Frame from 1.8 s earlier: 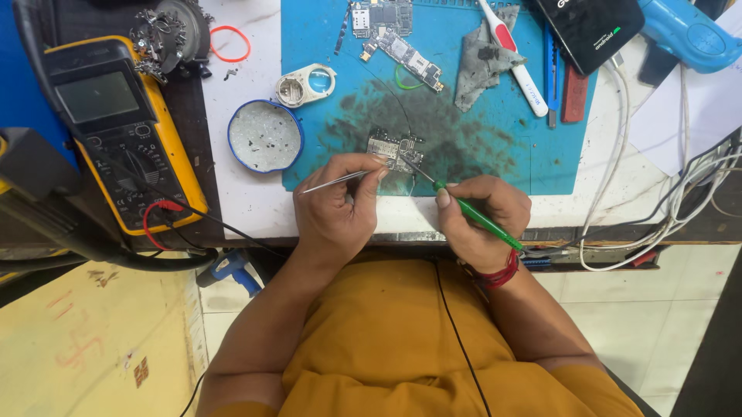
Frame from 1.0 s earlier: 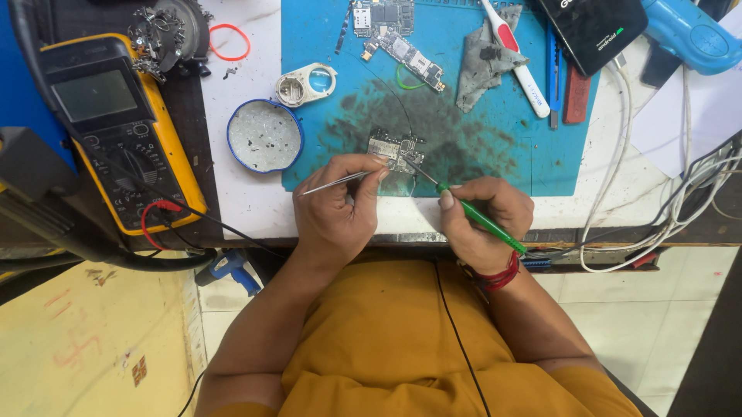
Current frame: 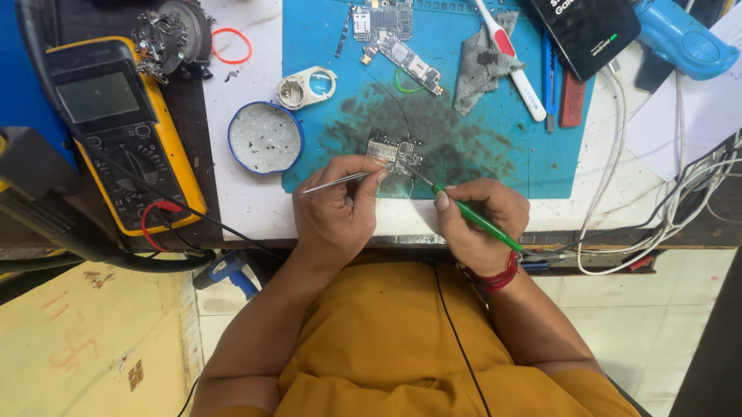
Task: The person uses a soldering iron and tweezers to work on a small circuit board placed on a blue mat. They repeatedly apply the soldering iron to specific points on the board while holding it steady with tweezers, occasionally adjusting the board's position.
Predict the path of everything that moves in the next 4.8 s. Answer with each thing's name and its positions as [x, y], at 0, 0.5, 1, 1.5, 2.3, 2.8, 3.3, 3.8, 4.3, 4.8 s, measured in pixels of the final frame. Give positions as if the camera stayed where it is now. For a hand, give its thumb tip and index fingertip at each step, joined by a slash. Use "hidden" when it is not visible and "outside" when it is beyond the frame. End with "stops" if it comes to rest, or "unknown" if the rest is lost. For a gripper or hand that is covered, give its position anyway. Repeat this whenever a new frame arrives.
green-handled soldering iron: [465, 211] [465, 212] [465, 210] [465, 212] [470, 212] [426, 169] [454, 173] [459, 210] stops
metal tweezers: [345, 178] [343, 179] [344, 178] [344, 179] [344, 179] [325, 179] [334, 176] [341, 179] stops
right hand: [444, 192]/[454, 194] [443, 194]/[452, 196] [444, 196]/[453, 197] [443, 196]/[453, 197] [448, 196]/[457, 196] [412, 182]/[410, 146] [445, 185]/[460, 151] [439, 195]/[448, 193] stops

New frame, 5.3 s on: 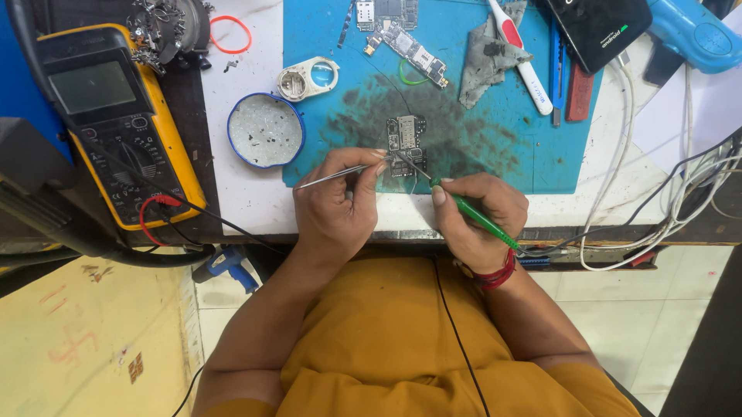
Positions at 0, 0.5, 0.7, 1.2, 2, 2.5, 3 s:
green-handled soldering iron: [460, 204] [461, 205] [460, 204] [462, 208] [462, 208] [469, 203] [443, 149]
right hand: [442, 188]/[450, 186] [441, 191]/[448, 190] [442, 190]/[450, 188] [442, 192]/[450, 194] [441, 193]/[449, 195] [452, 185]/[458, 182] [391, 169]/[430, 121]

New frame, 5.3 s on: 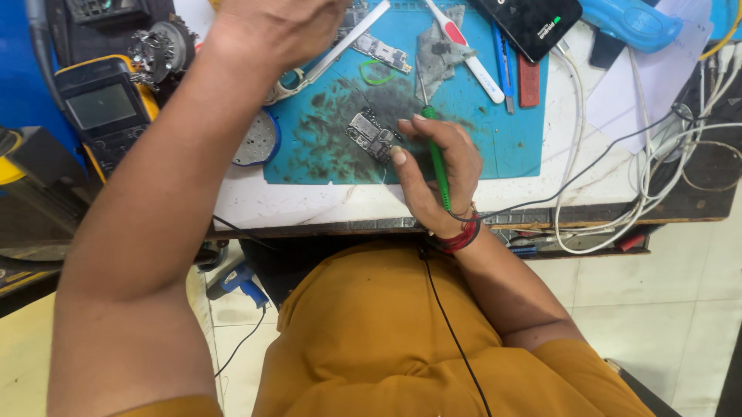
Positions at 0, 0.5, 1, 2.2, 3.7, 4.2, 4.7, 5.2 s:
green-handled soldering iron: [436, 148] [441, 142] [441, 143] [433, 145] [473, 143] [467, 144] stops
metal tweezers: [348, 41] [348, 41] [348, 41] [348, 41] [306, 151] [192, 169] [203, 158] [203, 157]
right hand: [399, 151]/[420, 121] [405, 147]/[425, 116] [407, 147]/[423, 115] [423, 152]/[421, 119] [452, 144]/[467, 116] [447, 144]/[461, 117] [442, 144]/[453, 120] [443, 144]/[453, 123]

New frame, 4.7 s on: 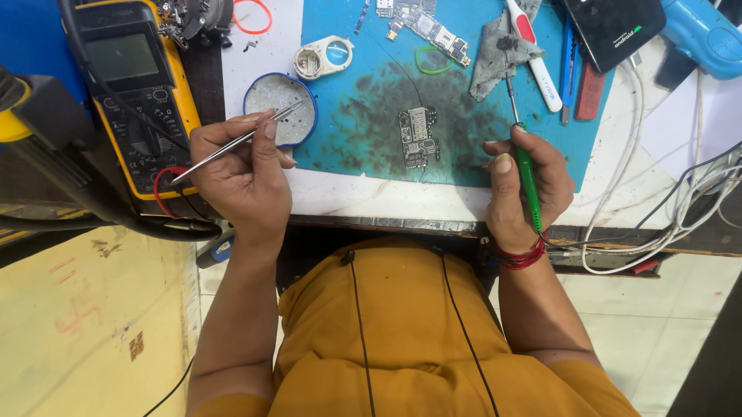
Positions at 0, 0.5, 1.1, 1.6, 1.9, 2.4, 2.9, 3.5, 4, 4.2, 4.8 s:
green-handled soldering iron: [524, 160] [523, 161] [520, 168] [482, 167] [439, 150] [467, 202] stops
metal tweezers: [239, 140] [239, 139] [229, 142] [315, 157] [320, 158] [349, 164] stops
small dark circuit board with silver shield: [419, 136] [419, 136] [419, 136] [419, 136] [402, 138] stops
left hand: [269, 125]/[246, 124] [270, 119]/[250, 122] [253, 124]/[234, 127] [344, 150]/[324, 146] [356, 150]/[338, 144] [383, 156]/[369, 155] stops
right hand: [502, 156]/[518, 131] [502, 156]/[516, 134] [523, 169]/[518, 135] [434, 181]/[473, 141] [416, 166]/[426, 125] [454, 189]/[462, 182] [448, 189]/[458, 191] stops

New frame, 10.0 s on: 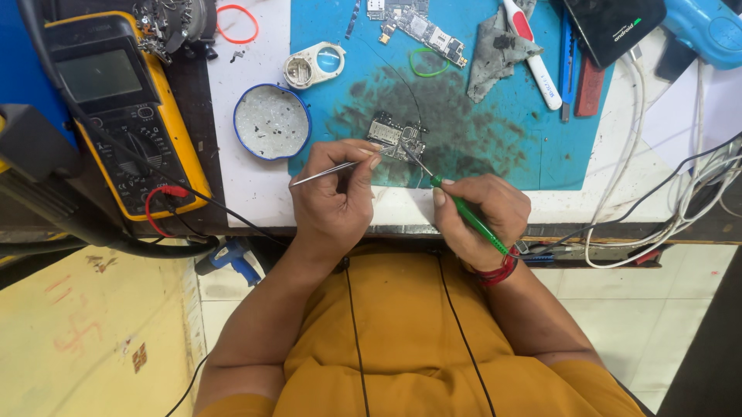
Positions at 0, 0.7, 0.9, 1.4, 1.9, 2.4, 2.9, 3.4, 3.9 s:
green-handled soldering iron: [458, 203] [458, 203] [458, 204] [459, 207] [460, 209] [426, 159] [428, 157] [449, 157] [464, 198]
metal tweezers: [337, 168] [335, 169] [336, 168] [335, 168] [336, 167] [317, 169] [302, 178] [328, 159] [338, 155]
left hand: [373, 157]/[359, 155] [371, 157]/[357, 155] [372, 157]/[358, 155] [371, 158]/[357, 156] [373, 157]/[359, 155] [358, 160]/[338, 150] [337, 170]/[317, 157] [365, 152]/[349, 145] [369, 146]/[356, 144]
right hand: [441, 188]/[450, 185] [441, 190]/[450, 187] [441, 191]/[449, 188] [440, 192]/[450, 189] [444, 194]/[452, 192] [420, 172]/[412, 139] [406, 169]/[408, 134] [415, 170]/[432, 131] [445, 186]/[457, 182]

